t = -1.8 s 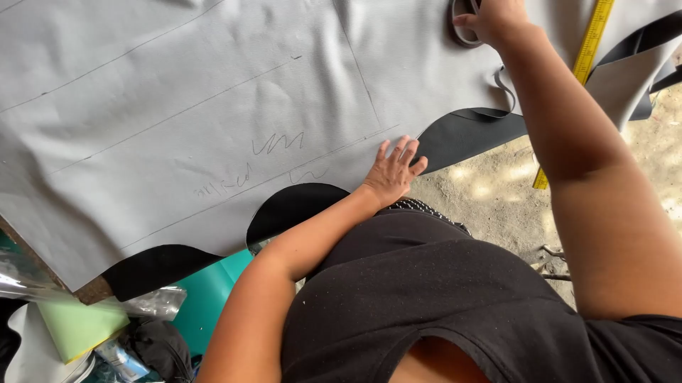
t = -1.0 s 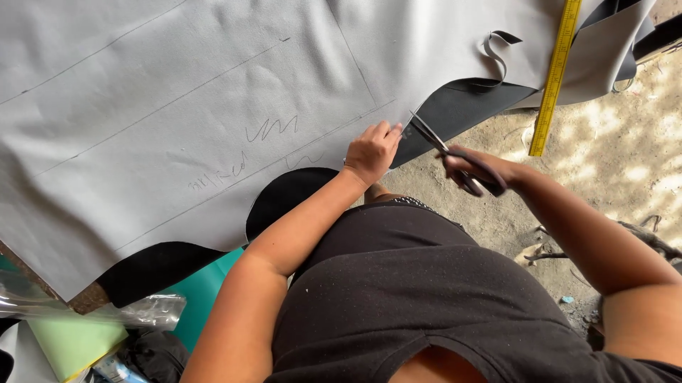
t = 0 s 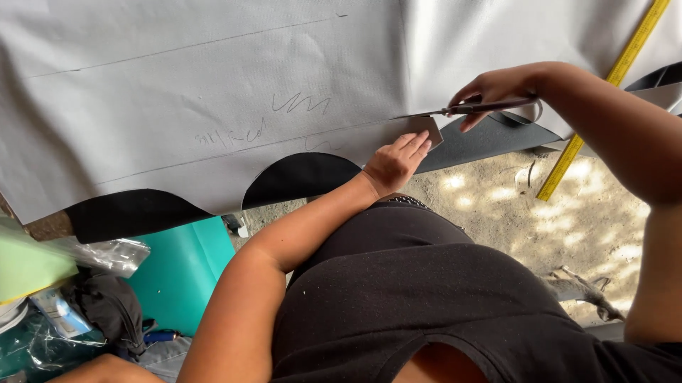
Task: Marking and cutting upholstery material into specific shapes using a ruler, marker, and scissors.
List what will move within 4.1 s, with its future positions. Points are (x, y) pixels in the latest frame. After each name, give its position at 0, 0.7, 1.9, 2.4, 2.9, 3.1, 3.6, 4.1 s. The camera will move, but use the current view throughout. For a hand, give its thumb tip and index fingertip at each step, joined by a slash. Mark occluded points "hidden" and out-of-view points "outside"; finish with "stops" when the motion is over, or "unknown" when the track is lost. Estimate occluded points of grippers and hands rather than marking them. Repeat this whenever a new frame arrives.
scissors with maroon handles: (472, 107) (409, 123) (256, 154) (231, 164) (219, 166) (210, 169) (186, 179) (112, 198)
large grey upholstery sheet: (277, 85) (263, 86) stops
wavy-edged grey offcut strip: (424, 132) (427, 145) (339, 172) (297, 175) (224, 188) (224, 189) (194, 200) (189, 200)
left hand: (420, 147)/(430, 141) (428, 169)/(441, 155) (443, 215)/(445, 210) (366, 247)/(380, 235) (195, 181)/(196, 187) (203, 182)/(201, 186) (192, 184)/(189, 193) (198, 192)/(199, 200)
right hand: (462, 129)/(445, 115) (401, 146)/(396, 129) (242, 180)/(259, 160) (219, 185)/(228, 166) (204, 189)/(221, 173) (196, 195)/(211, 172) (168, 205)/(187, 182) (96, 231)/(121, 200)

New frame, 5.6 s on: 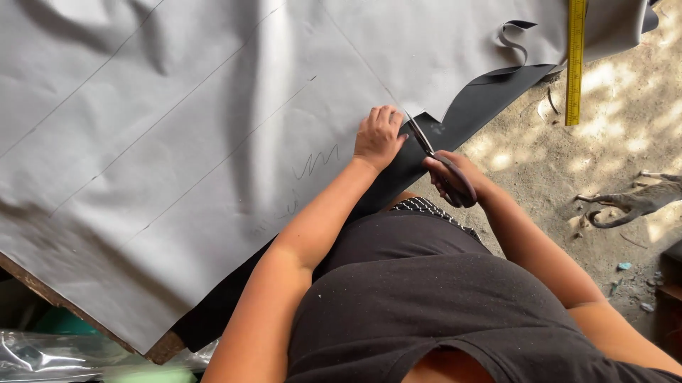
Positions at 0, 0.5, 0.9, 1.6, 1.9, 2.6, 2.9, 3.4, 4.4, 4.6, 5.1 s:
scissors with maroon handles: (439, 165) (437, 147) (426, 125) (398, 84) (382, 58) outside outside outside (386, 14) (376, 29) (357, 62)
large grey upholstery sheet: (224, 122) (221, 112) (217, 120) (207, 107) (210, 109) (211, 120) (209, 118) (219, 128) (252, 136) (254, 134) (253, 141)
left hand: (405, 137)/(398, 119) (406, 118)/(404, 123) (407, 116)/(406, 123) (407, 122)/(402, 128) (406, 124)/(402, 128) (403, 133)/(400, 136) (401, 137)/(397, 139) (381, 124)/(382, 123) (374, 69)/(372, 84) (383, 86)/(385, 84) (391, 85)/(393, 96)
right hand: (424, 159)/(427, 173) (420, 146)/(427, 154) (409, 123)/(419, 136) (376, 79)/(388, 88) (356, 52)/(372, 65) outside/(335, 5) outside outside (383, 46)/(394, 38) (375, 61)/(381, 51) (360, 89)/(356, 75)

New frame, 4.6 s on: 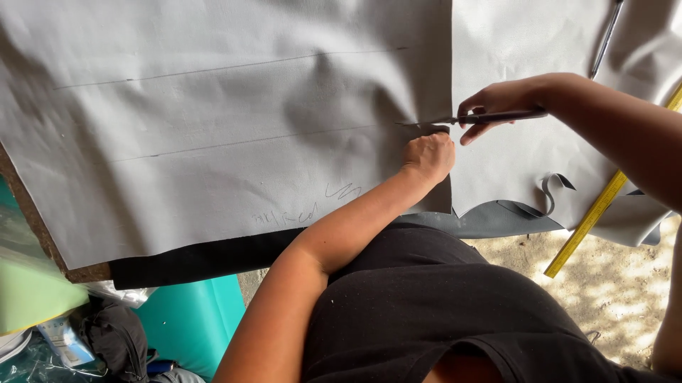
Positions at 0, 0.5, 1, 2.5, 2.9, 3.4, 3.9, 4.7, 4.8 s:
scissors with maroon handles: (480, 118) (441, 131) (395, 140) (254, 164) (234, 165) (151, 180) (42, 200) (187, 177) (294, 158)
large grey upholstery sheet: (298, 112) (294, 119) (298, 117) (221, 105) stops
rectangular grey upholstery strip: hidden hidden (271, 192) (210, 203) stops
left hand: (438, 150)/(441, 150) (446, 156)/(441, 164) (446, 161)/(442, 166) (295, 232)/(306, 207) (294, 232)/(309, 208) (291, 231)/(306, 207) (290, 233)/(306, 209) (310, 197)/(309, 191) (326, 186)/(326, 181)
right hand: (462, 144)/(468, 135) (432, 154)/(431, 135) (385, 165)/(381, 142) (264, 180)/(271, 154) (252, 182)/(256, 158) (177, 198)/(193, 173) (79, 218)/(99, 190) (199, 162)/(204, 145) (296, 154)/(312, 138)

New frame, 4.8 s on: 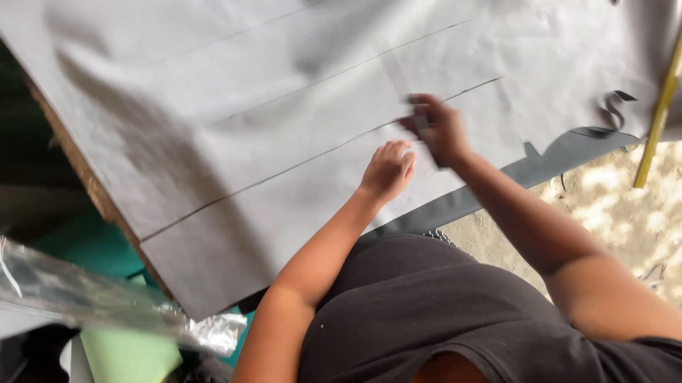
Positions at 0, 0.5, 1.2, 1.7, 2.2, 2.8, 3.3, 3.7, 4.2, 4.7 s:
scissors with maroon handles: (418, 115) (567, 96) (566, 113) stops
rectangular grey upholstery strip: (309, 202) (334, 178) (348, 168) (369, 188) (401, 188) (429, 200) outside (522, 141) (501, 166) (408, 128)
left hand: (412, 162)/(411, 156) (455, 125)/(449, 112) (493, 127)/(484, 89) (505, 108)/(504, 94) (439, 137)/(428, 124) (482, 150)/(464, 138) outside (551, 61)/(540, 67) (562, 71)/(568, 75) (464, 1)/(457, 1)
right hand: (400, 124)/(408, 107) (523, 119)/(539, 108) (475, 142)/(483, 136) (485, 123)/(506, 90) (461, 137)/(469, 137) (500, 150)/(511, 138) outside (638, 112)/(652, 99) (595, 141)/(604, 132) (516, 120)/(536, 99)

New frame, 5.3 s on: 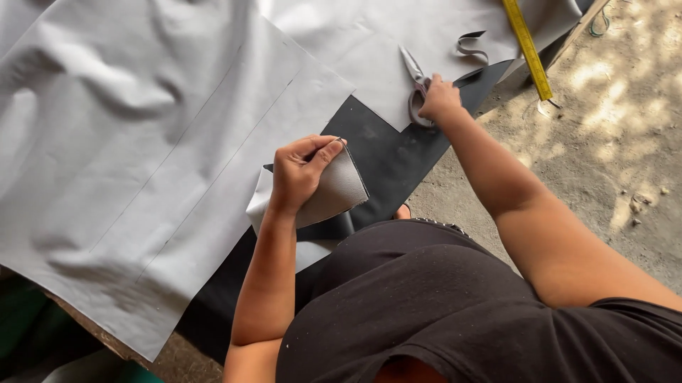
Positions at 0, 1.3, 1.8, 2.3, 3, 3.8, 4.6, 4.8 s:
scissors with maroon handles: (421, 89) (349, 113) (339, 122) (330, 129) (371, 196) (436, 220) (406, 218) (401, 213)
rectangular grey upholstery strip: (325, 191) (315, 163) (324, 52) (207, 127) (275, 161) (304, 168) stops
left hand: (340, 141)/(345, 144) (301, 125)/(301, 118) (286, 133)/(280, 141) (111, 134)/(72, 120) (350, 193)/(326, 169) (375, 208)/(353, 176) (371, 206)/(342, 173) (370, 206)/(342, 173)
right hand: (417, 109)/(431, 84) (351, 150)/(335, 100) unknown

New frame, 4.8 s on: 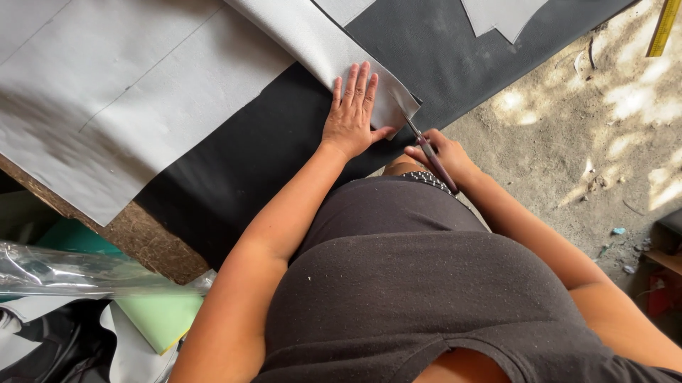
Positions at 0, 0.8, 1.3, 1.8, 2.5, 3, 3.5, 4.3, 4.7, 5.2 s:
scissors with maroon handles: (426, 147) (416, 135) (410, 128) (400, 112) (392, 95) (342, 32) outside outside outside outside
large grey upholstery sheet: (128, 80) (128, 80) (128, 80) (128, 80) (128, 80) (128, 80) (128, 80) (128, 80) outside outside
rectangular grey upholstery strip: (325, 51) (323, 50) (315, 42) (308, 37) (301, 28) (284, 9) outside hidden hidden hidden
left hand: (395, 128)/(375, 74) (395, 130)/(363, 71) (381, 120)/(346, 66) (383, 118)/(347, 64) (381, 123)/(348, 65) (343, 93)/(313, 62) (344, 47)/(342, 24) outside outside outside
right hand: (407, 149)/(420, 147) (393, 133)/(411, 138) (388, 129)/(409, 128) (374, 113)/(400, 109) (368, 88)/(392, 86) (331, 39)/(346, 19) outside outside outside outside

